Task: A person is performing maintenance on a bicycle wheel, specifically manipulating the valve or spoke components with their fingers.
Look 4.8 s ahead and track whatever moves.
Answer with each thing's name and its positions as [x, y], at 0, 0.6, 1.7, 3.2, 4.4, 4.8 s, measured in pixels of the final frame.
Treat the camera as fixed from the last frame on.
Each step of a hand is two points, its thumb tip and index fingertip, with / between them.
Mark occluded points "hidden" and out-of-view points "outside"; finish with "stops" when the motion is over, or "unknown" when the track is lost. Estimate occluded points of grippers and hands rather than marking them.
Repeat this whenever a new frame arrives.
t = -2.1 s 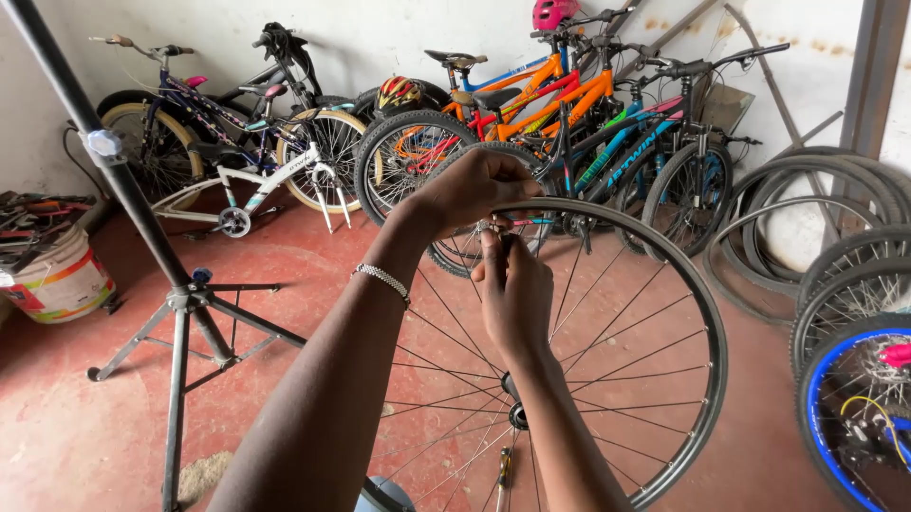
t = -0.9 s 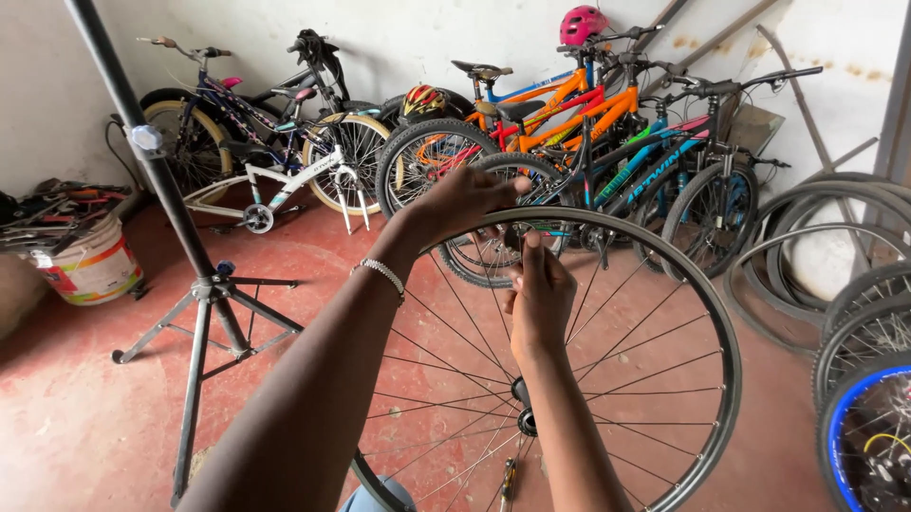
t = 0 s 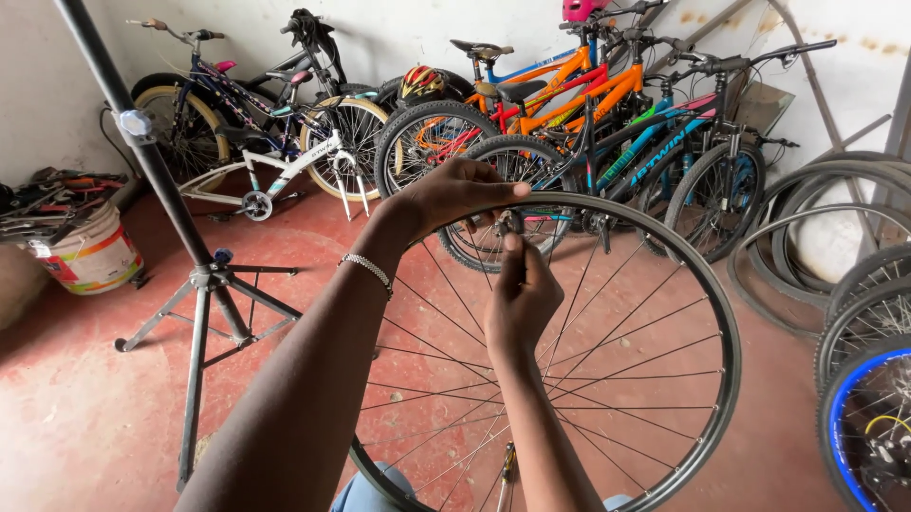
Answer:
left hand: [522, 195]/[508, 204] [512, 192]/[515, 194] [522, 196]/[533, 193] [512, 193]/[515, 210] [511, 199]/[517, 198] [513, 197]/[523, 185]
right hand: [511, 238]/[503, 242] [522, 229]/[502, 253] [530, 230]/[494, 250] [533, 228]/[507, 255] [498, 238]/[532, 234] [523, 240]/[510, 238]

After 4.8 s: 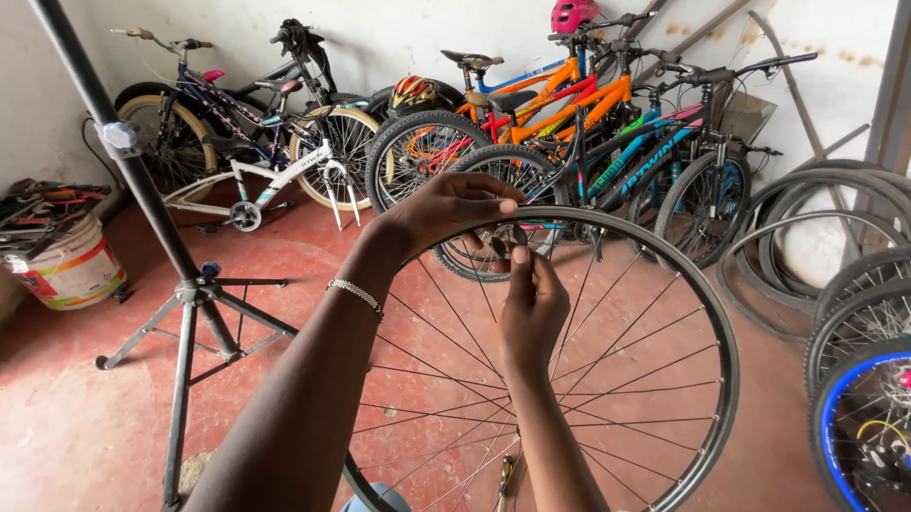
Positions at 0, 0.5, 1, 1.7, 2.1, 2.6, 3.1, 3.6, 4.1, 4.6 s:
left hand: [510, 210]/[519, 196] [509, 212]/[517, 206] [510, 211]/[514, 202] [508, 213]/[503, 208] stops
right hand: [521, 252]/[507, 250] [543, 243]/[507, 251] [500, 251]/[501, 246] [523, 251]/[510, 246] [520, 257]/[519, 238] [516, 252]/[500, 248] [536, 232]/[505, 236] [483, 248]/[498, 241] [520, 240]/[499, 268] [529, 227]/[494, 241]

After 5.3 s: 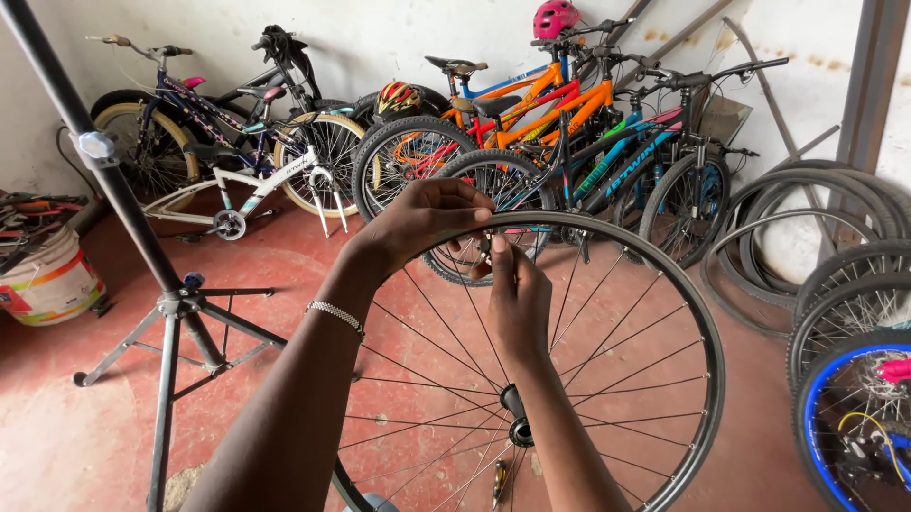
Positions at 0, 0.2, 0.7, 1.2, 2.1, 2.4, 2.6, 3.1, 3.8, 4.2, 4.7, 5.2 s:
small metal spoke wrench: [487, 246] [494, 245] [489, 249] [495, 268] [496, 275] [497, 274] [498, 274] [503, 261] [471, 248] stops
left hand: [487, 219]/[486, 211] [483, 219]/[482, 216] [477, 201]/[474, 213] [481, 202]/[476, 216] [482, 205]/[474, 220] [481, 205]/[473, 221] [482, 205]/[473, 219] [480, 209]/[476, 218] [499, 207]/[496, 209] [501, 206]/[499, 209] [510, 205]/[505, 208] [508, 209]/[506, 211]
right hand: [499, 237]/[475, 261] [494, 248]/[491, 239] [475, 261]/[502, 242] [510, 265]/[487, 276] [513, 274]/[487, 289] [512, 273]/[488, 290] [513, 272]/[488, 289] [513, 268]/[499, 272] [464, 263]/[475, 245] [461, 264]/[470, 246] [462, 260]/[470, 245] [456, 257]/[472, 244]

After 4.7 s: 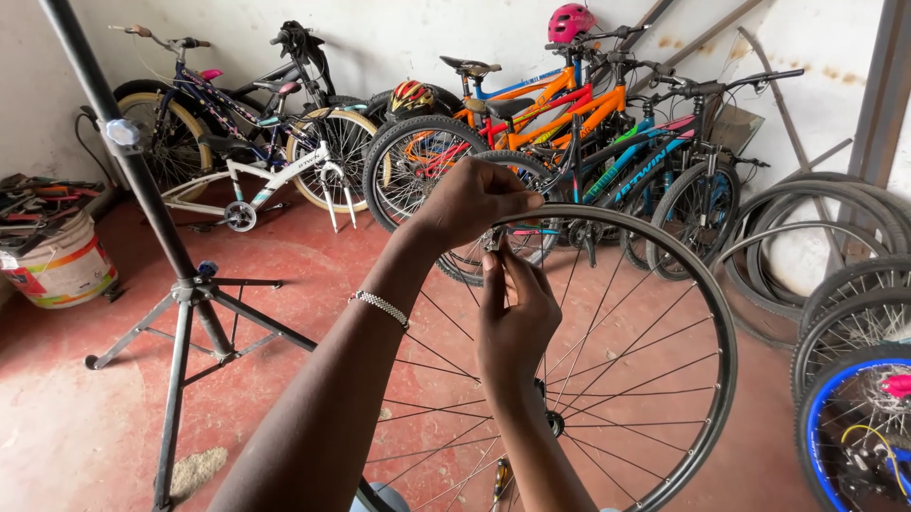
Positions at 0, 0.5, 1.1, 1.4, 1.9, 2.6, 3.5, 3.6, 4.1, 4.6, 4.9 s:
small metal spoke wrench: [494, 240] [493, 243] [489, 246] [480, 244] [539, 246] [560, 243] [561, 242] [554, 251] [562, 238] [556, 245] [561, 239]
left hand: [533, 202]/[527, 206] [531, 206]/[528, 209] [501, 215]/[499, 198] [499, 214]/[492, 208] [563, 210]/[559, 206] [578, 202]/[576, 209] [568, 201]/[566, 213] stops
right hand: [484, 255]/[493, 241] [478, 252]/[494, 239] [463, 259]/[505, 247] [489, 259]/[485, 257] [551, 248]/[545, 243] [541, 251]/[589, 242] [554, 249]/[547, 264] [534, 252]/[557, 259] [568, 252]/[533, 267] [539, 253]/[564, 254] [562, 257]/[533, 269]

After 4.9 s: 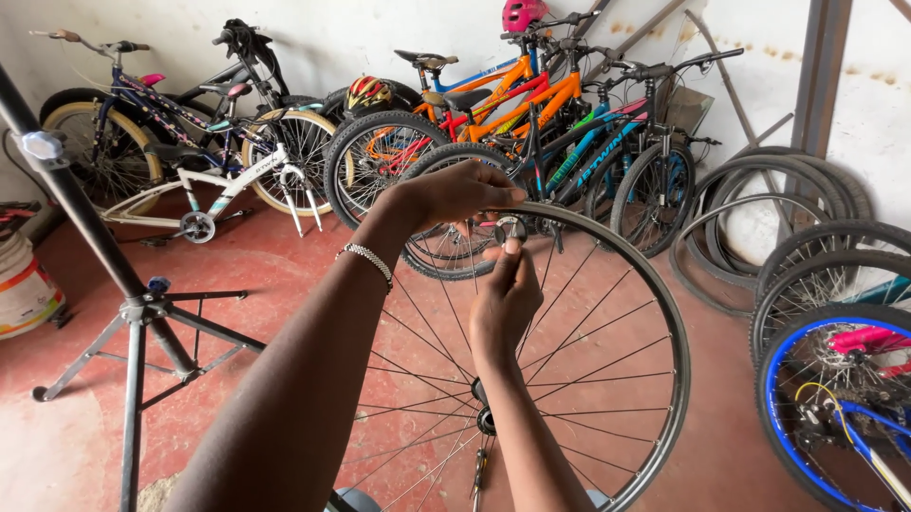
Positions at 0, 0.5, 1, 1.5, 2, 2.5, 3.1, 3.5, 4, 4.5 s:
right hand: [511, 248]/[485, 262] [508, 249]/[483, 266] [494, 244]/[511, 245] [519, 245]/[486, 255] [509, 240]/[499, 245] [516, 236]/[503, 241] [520, 233]/[504, 234] [494, 227]/[502, 223] [516, 238]/[511, 235] [516, 248]/[519, 233]

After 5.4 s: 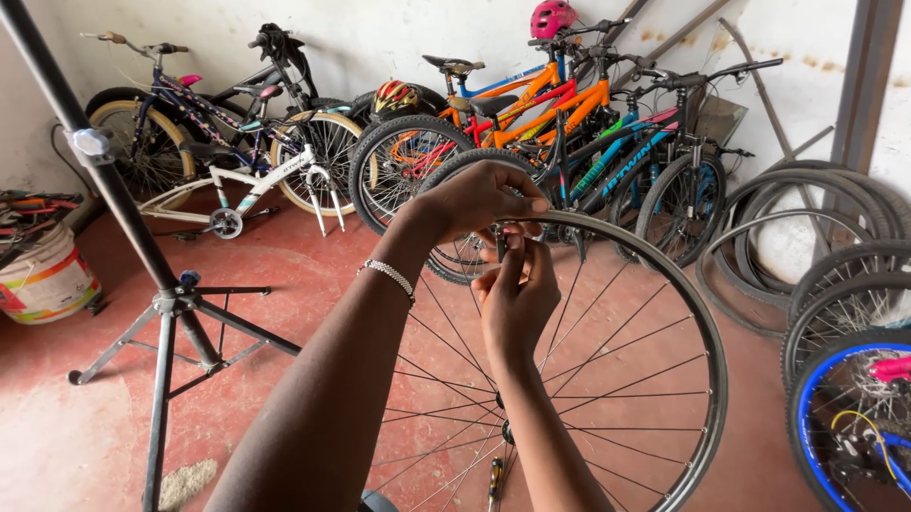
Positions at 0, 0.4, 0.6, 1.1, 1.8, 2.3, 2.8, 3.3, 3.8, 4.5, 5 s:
left hand: [546, 209]/[544, 204] [541, 209]/[543, 206] [542, 202]/[541, 196] [493, 208]/[492, 206] stops
right hand: [512, 235]/[495, 244] [508, 231]/[488, 242] [507, 236]/[493, 254] [498, 243]/[492, 252] [506, 252]/[490, 251] [494, 250]/[504, 235] [480, 249]/[523, 243] [505, 248]/[492, 248] [527, 241]/[494, 256] [517, 250]/[493, 249] [519, 244]/[491, 246]

